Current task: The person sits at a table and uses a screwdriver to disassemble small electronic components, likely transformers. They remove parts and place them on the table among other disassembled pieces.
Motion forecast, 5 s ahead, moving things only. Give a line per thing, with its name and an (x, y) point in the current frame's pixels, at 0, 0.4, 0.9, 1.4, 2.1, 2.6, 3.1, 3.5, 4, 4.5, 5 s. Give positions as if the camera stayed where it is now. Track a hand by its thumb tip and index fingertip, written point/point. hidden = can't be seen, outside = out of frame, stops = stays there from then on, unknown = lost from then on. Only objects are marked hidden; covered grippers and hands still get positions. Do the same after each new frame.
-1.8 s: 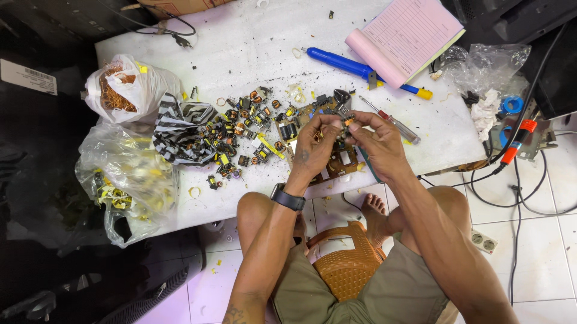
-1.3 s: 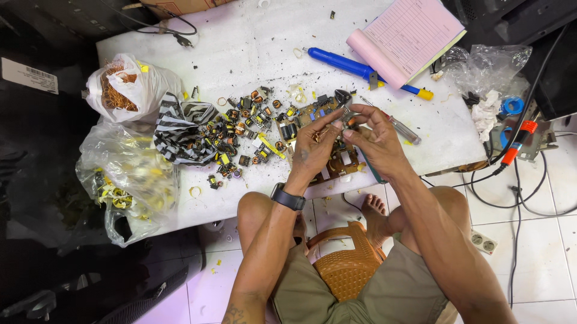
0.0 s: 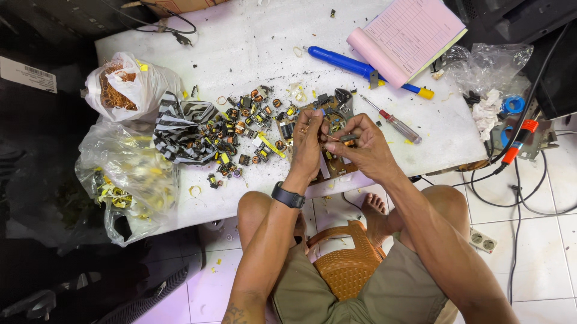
small black transformer with copper coil: (348, 140) (352, 140) (350, 144) (356, 136) (352, 126) (348, 136) (356, 135) (366, 137) (364, 133) (357, 134) (347, 129)
tangle of copper wire: (308, 131) (313, 130) (306, 131) (300, 130) (319, 135) (314, 134) (309, 132) (302, 129) (301, 129) (295, 125) (317, 138)
left hand: (318, 112)/(322, 121) (312, 110)/(317, 117) (299, 108)/(305, 118) (287, 105)/(293, 111) (344, 121)/(348, 121) (333, 121)/(332, 138) (328, 120)/(319, 137) (321, 115)/(314, 133) (302, 107)/(301, 128) (274, 107)/(291, 109) (338, 122)/(345, 128)
right hand: (329, 145)/(343, 129) (332, 148)/(347, 132) (329, 152)/(331, 134) (334, 145)/(342, 133) (350, 132)/(349, 111) (339, 144)/(340, 127) (342, 140)/(352, 126) (344, 140)/(352, 131) (341, 138)/(358, 131) (342, 139)/(343, 124) (352, 129)/(345, 127)

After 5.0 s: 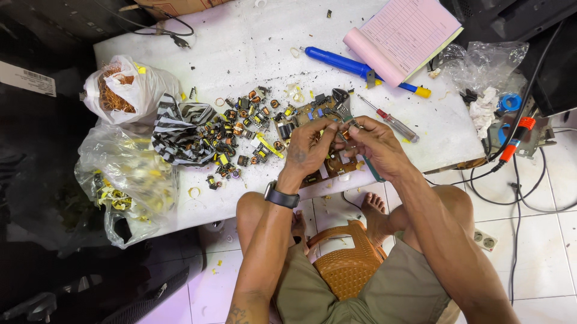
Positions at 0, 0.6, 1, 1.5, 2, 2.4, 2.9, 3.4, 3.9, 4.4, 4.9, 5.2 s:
small black transformer with copper coil: (344, 129) (358, 113) (347, 130) (340, 141) (349, 118) (345, 120) (349, 127) (349, 131) (354, 138) (352, 136) (347, 142) (348, 142)
tangle of copper wire: (315, 138) (318, 139) (305, 130) (301, 128) (313, 133) (312, 133) (315, 134) (312, 135) (309, 135) (307, 132) (293, 128) (295, 129)
left hand: (335, 122)/(342, 128) (338, 132)/(344, 132) (327, 118)/(323, 125) (295, 110)/(298, 115) (336, 127)/(320, 107) (337, 119)/(343, 109) (337, 125)/(337, 131) (331, 126)/(336, 130) (332, 132)/(324, 140) (326, 124)/(313, 137) (302, 105)/(296, 129) (313, 106)/(304, 130)
right hand: (349, 129)/(342, 127) (358, 122)/(365, 117) (347, 137)/(347, 123) (338, 146)/(340, 136) (353, 120)/(363, 109) (348, 127)/(351, 107) (346, 134)/(347, 120) (342, 140)/(345, 122) (336, 148)/(340, 131) (354, 143)/(343, 126) (333, 161)/(331, 133) (350, 139)/(339, 125)

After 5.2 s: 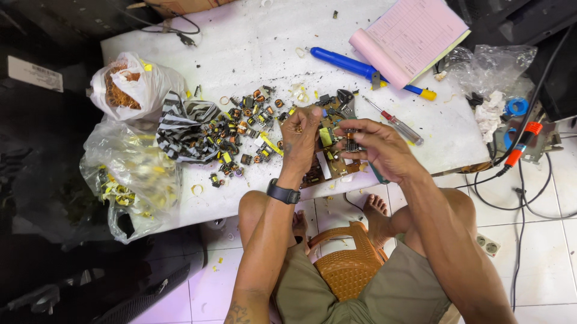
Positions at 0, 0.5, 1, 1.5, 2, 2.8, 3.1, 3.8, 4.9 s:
small black transformer with copper coil: (352, 142) (349, 134) (359, 136) (359, 132) (360, 123) (357, 119) (355, 118) (334, 124) (315, 117)
tangle of copper wire: (298, 129) (302, 131) (292, 129) (325, 138) (320, 134) (321, 136) (316, 134) (304, 142) (289, 133)
left hand: (317, 106)/(308, 130) (291, 106)/(300, 126) (301, 107)/(301, 130) (353, 128)/(352, 120) (347, 125)/(349, 124) (345, 124)/(344, 133) (336, 126)/(333, 137) (309, 134)/(303, 142) (307, 116)/(311, 111)
right hand: (353, 139)/(342, 125) (339, 143)/(345, 132) (339, 142)/(342, 124) (345, 146)/(354, 119) (355, 127)/(362, 111) (367, 119)/(370, 114) (365, 118)/(370, 115) (331, 123)/(338, 119) (322, 125)/(324, 123)

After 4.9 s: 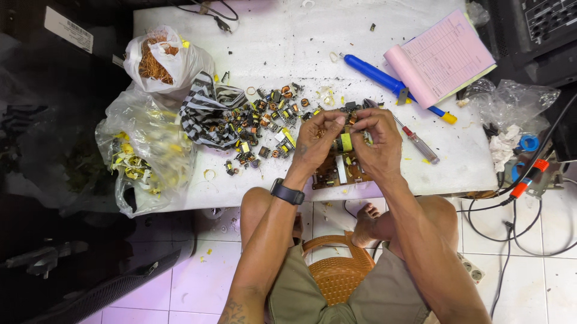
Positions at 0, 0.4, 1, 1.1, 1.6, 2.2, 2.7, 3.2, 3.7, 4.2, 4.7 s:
small black transformer with copper coil: (350, 120) (353, 117) (355, 117) (353, 120) (358, 120) (351, 120) (351, 122) (347, 129) (345, 130) (364, 115) (357, 121)
tangle of copper wire: (321, 131) (324, 130) (325, 133) (321, 131) (321, 130) (315, 124) (315, 118) (320, 121) (317, 126) (308, 123) (324, 137)
left hand: (342, 118)/(345, 114) (349, 114)/(355, 100) (352, 124)/(351, 113) (349, 123)/(348, 110) (344, 117)/(349, 110) (326, 108)/(334, 108) (314, 103)/(323, 105) (315, 106)/(323, 105) (306, 104)/(314, 104) (317, 107)/(324, 107) (352, 127)/(356, 125)
right hand: (354, 129)/(357, 127) (359, 126)/(354, 110) (352, 128)/(365, 115) (347, 133)/(354, 115) (357, 124)/(365, 116) (347, 125)/(355, 114) (344, 126)/(357, 120) (339, 134)/(347, 120) (339, 133)/(348, 117) (356, 120)/(364, 107) (362, 118)/(357, 101)

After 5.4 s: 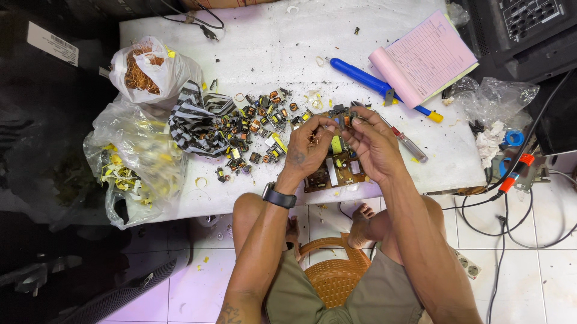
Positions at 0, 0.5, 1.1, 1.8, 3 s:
small black transformer with copper coil: (346, 121) (338, 116) (333, 128) (343, 118) (326, 135)
left hand: (331, 127)/(337, 126) (332, 123)/(332, 122) (321, 121)/(326, 116) (322, 128)/(338, 115) (318, 116)/(329, 117)
right hand: (355, 123)/(352, 110) (343, 122)/(353, 119) (344, 131)/(337, 124) (353, 124)/(351, 115) (343, 141)/(342, 137)

